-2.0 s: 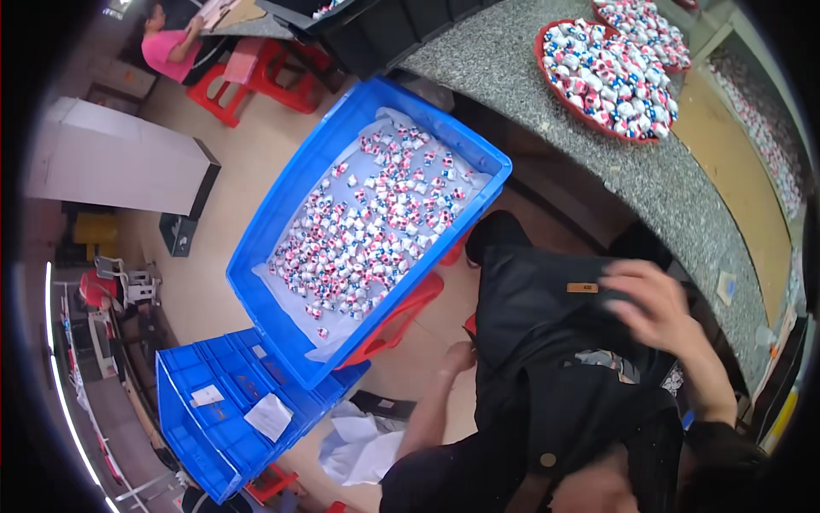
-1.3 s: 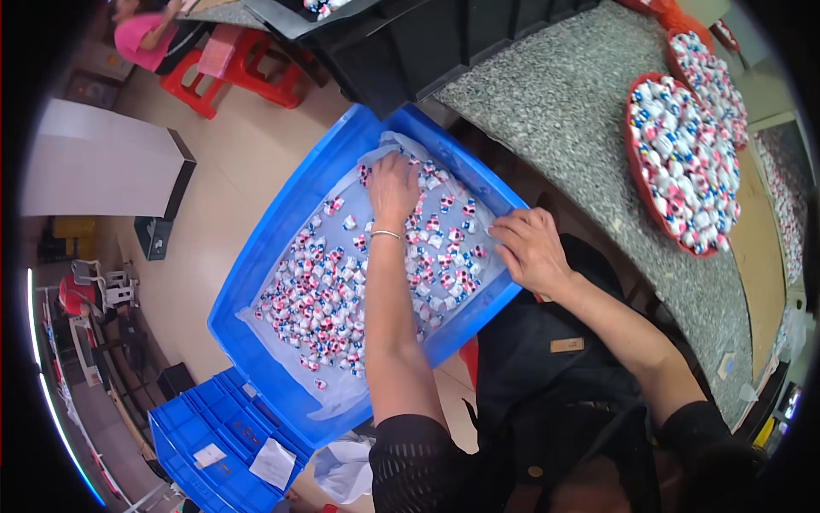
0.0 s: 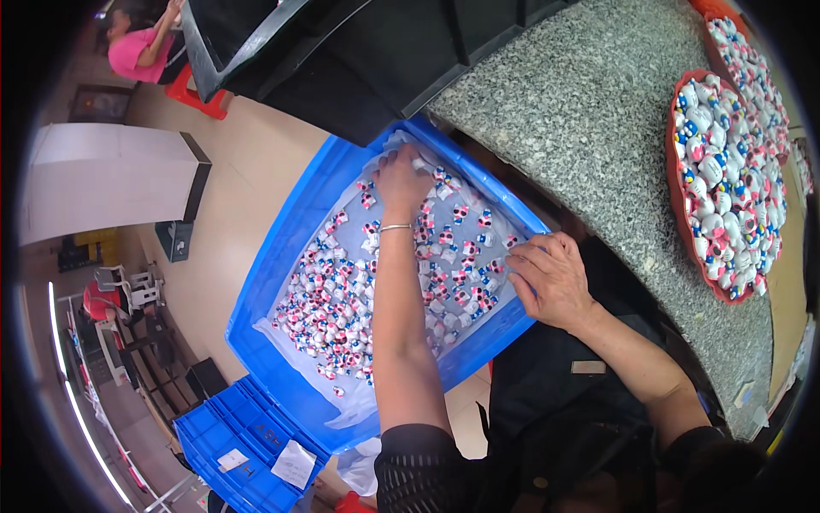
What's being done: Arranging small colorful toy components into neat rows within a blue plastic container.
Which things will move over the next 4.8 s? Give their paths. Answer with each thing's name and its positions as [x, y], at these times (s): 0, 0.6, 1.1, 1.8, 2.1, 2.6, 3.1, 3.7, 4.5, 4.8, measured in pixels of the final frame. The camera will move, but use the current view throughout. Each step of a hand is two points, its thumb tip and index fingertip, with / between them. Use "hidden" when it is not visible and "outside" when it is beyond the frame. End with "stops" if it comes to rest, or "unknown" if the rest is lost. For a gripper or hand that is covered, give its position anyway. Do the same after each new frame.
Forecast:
small white, pink and blue toy figure: hidden hidden [385, 159] hidden hidden hidden [399, 142] stops
left hand: [417, 174]/[414, 156] [432, 173]/[431, 160] [394, 151]/[391, 138] [389, 152]/[383, 132] [379, 143]/[371, 131] [401, 197]/[397, 188] [414, 193]/[413, 187] [411, 163]/[403, 153] [417, 181]/[409, 171] [425, 182]/[414, 165]
right hand: [516, 278]/[511, 261] [514, 278]/[513, 265] [515, 278]/[513, 266] [498, 292]/[504, 280] [485, 282]/[491, 272] [661, 422]/[673, 411] [529, 298]/[526, 286] [518, 297]/[508, 282] stops

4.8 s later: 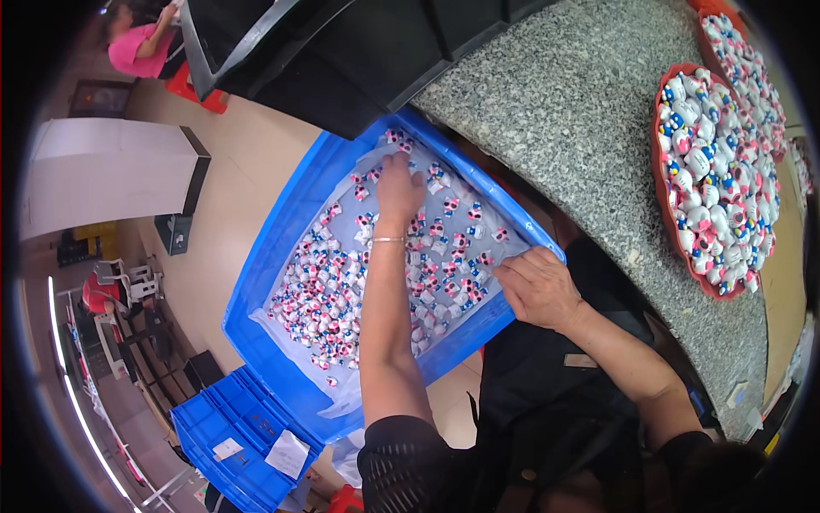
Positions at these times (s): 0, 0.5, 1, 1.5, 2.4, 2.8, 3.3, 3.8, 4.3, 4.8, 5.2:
left hand: [418, 175]/[407, 159] [405, 171]/[412, 156] [425, 172]/[416, 159] [409, 153]/[405, 147] [423, 186]/[418, 179] [426, 166]/[419, 159] [444, 194]/[442, 183] [453, 198]/[450, 195] [459, 189]/[459, 190] [451, 185]/[447, 187] [457, 194]/[450, 182]

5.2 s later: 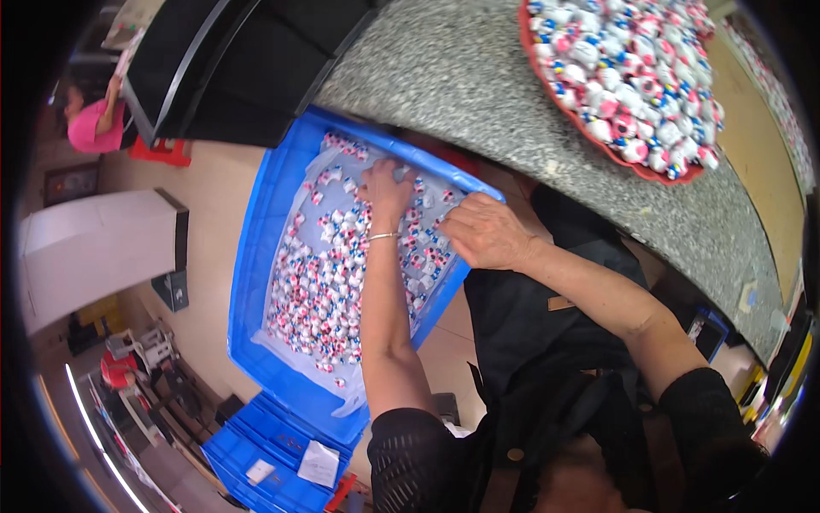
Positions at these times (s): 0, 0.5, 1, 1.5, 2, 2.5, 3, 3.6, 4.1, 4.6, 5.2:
small white, pink and blue toy figure: [418, 186] [418, 186] [418, 186] [418, 186] [418, 186] [418, 186] [418, 186] [418, 186] [418, 186] [418, 186] [399, 182]
left hand: [406, 175]/[398, 166] [391, 168]/[383, 158] [389, 172]/[379, 153] [409, 154]/[393, 138] [387, 174]/[370, 158] [410, 193]/[400, 187] [413, 196]/[406, 182] [386, 163]/[377, 154] [381, 165]/[367, 152] [380, 167]/[363, 152] [399, 188]/[391, 174]
right hand: [456, 239]/[444, 230] [619, 367]/[619, 353] [801, 217]/[797, 216] unknown

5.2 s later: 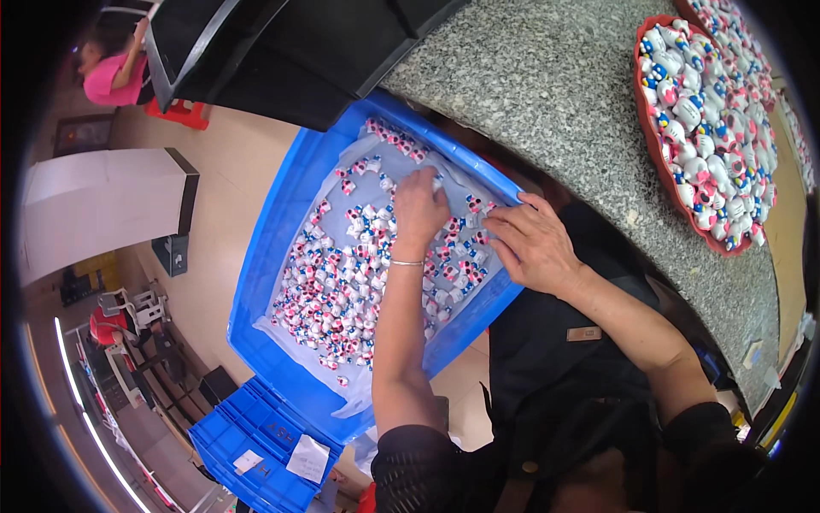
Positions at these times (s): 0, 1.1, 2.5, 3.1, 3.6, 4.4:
left hand: [439, 191]/[433, 175] [434, 174]/[427, 158] [443, 191]/[436, 174] [449, 182]/[442, 168] [468, 220]/[473, 198] [466, 189]/[465, 185]
right hand: [496, 243]/[488, 226] [492, 244]/[486, 229] [499, 242]/[489, 230] [523, 250]/[510, 239] stops

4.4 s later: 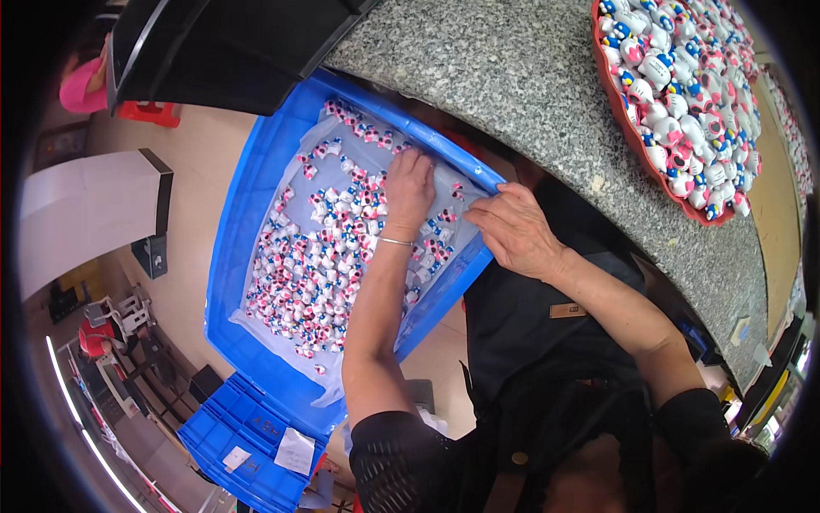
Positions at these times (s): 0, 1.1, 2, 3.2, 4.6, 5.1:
small white, pink and blue toy figure: [457, 191] [460, 195] [435, 168] [448, 175] stops
left hand: [430, 167]/[428, 162] [453, 203]/[458, 186] [438, 176]/[431, 160] [452, 186]/[445, 173] [474, 217]/[480, 209] [412, 208]/[420, 195]
right hand: [485, 228]/[468, 217] [485, 226]/[474, 216] [485, 227]/[471, 217] [505, 276]/[494, 255] [525, 280]/[517, 258] [530, 283]/[521, 263]

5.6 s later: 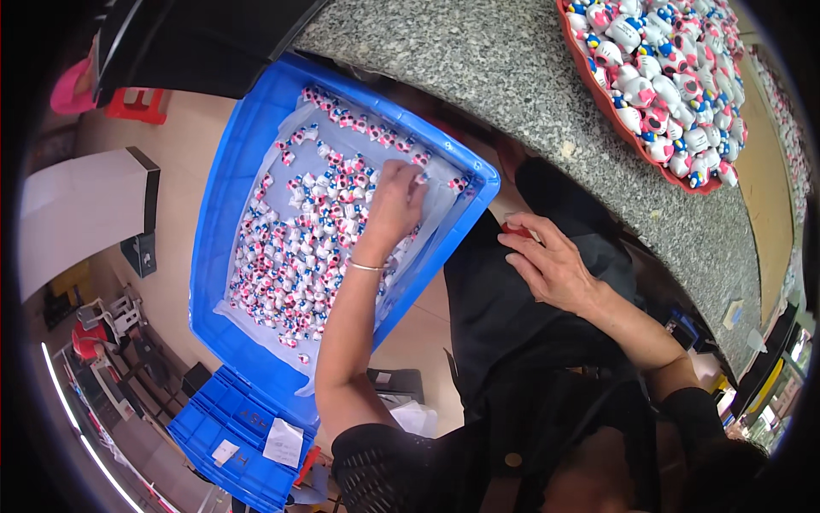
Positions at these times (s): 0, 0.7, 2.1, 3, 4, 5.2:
left hand: [425, 188]/[420, 169] [432, 188]/[435, 168] [434, 169]/[428, 158] [310, 117]/[308, 113] [322, 158]/[333, 143] [306, 144]/[305, 135]
right hand: [514, 259]/[503, 239] [517, 268]/[506, 249] [476, 248]/[461, 234] [427, 198]/[414, 182] stops

